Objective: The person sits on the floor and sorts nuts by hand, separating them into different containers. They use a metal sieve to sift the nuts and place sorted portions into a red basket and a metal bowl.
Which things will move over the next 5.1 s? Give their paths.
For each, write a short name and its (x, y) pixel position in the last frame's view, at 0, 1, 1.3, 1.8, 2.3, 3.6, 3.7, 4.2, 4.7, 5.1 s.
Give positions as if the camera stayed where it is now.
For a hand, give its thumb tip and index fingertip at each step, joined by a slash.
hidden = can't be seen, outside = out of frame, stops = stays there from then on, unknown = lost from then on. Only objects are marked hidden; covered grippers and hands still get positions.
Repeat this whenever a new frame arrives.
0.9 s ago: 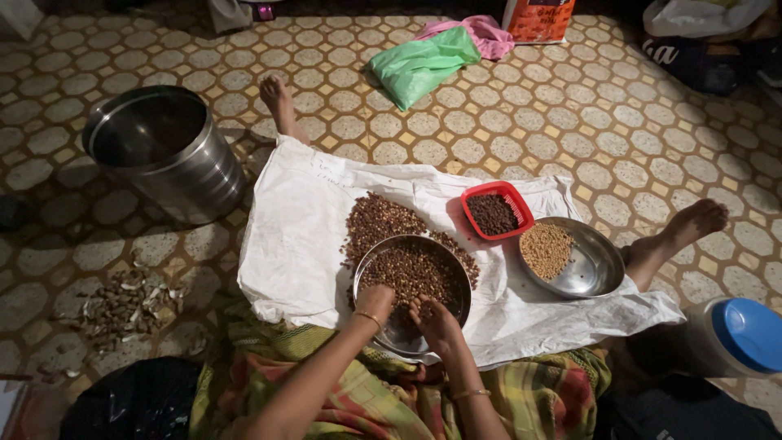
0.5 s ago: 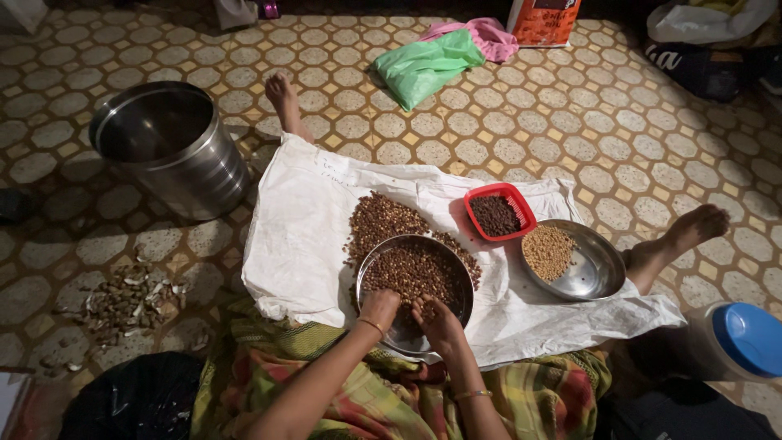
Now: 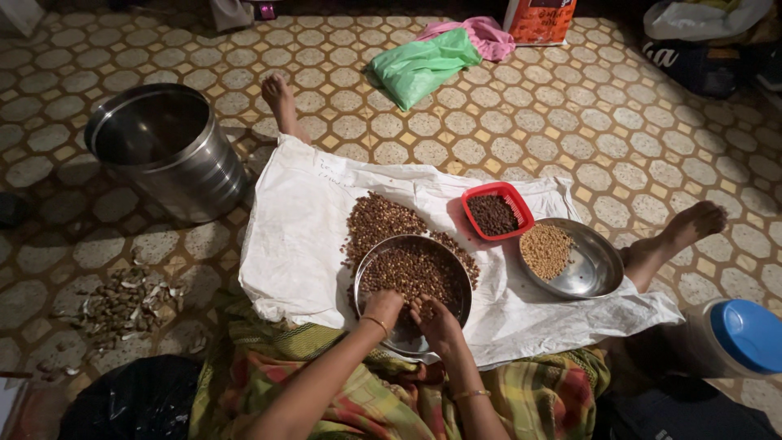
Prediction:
left hand: (395, 303)/(395, 305) (386, 264)/(386, 268) (381, 270)/(381, 273) (379, 270)/(380, 273) (382, 265)/(383, 268) (383, 267)/(379, 270) (378, 264)/(377, 268) (386, 273)/(385, 278) (393, 267)/(391, 264) (400, 263)/(399, 264)

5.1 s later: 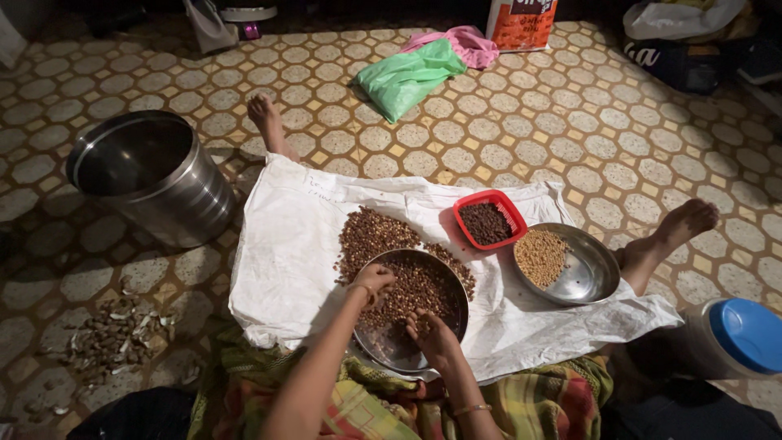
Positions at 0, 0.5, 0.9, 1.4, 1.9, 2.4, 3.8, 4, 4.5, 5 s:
handful of light brown nuts: (422, 326) (422, 326) (422, 326) (424, 327) (424, 328) (422, 327) (441, 320) (437, 322) (431, 328) (438, 321)
left hand: (393, 278)/(392, 279) (379, 279)/(379, 283) (415, 312)/(411, 303) (385, 295)/(384, 297) (384, 300)/(383, 300) (404, 316)/(398, 310) (392, 320)/(392, 318) (394, 318)/(394, 317) (407, 307)/(405, 304) (390, 314)/(389, 311)
right hand: (428, 312)/(418, 310) (428, 314)/(418, 311) (429, 313)/(417, 312) (429, 313)/(420, 311) (429, 315)/(421, 312) (427, 312)/(416, 311) (450, 309)/(438, 305) (445, 312)/(436, 308) (438, 314)/(427, 312) (449, 310)/(438, 306)

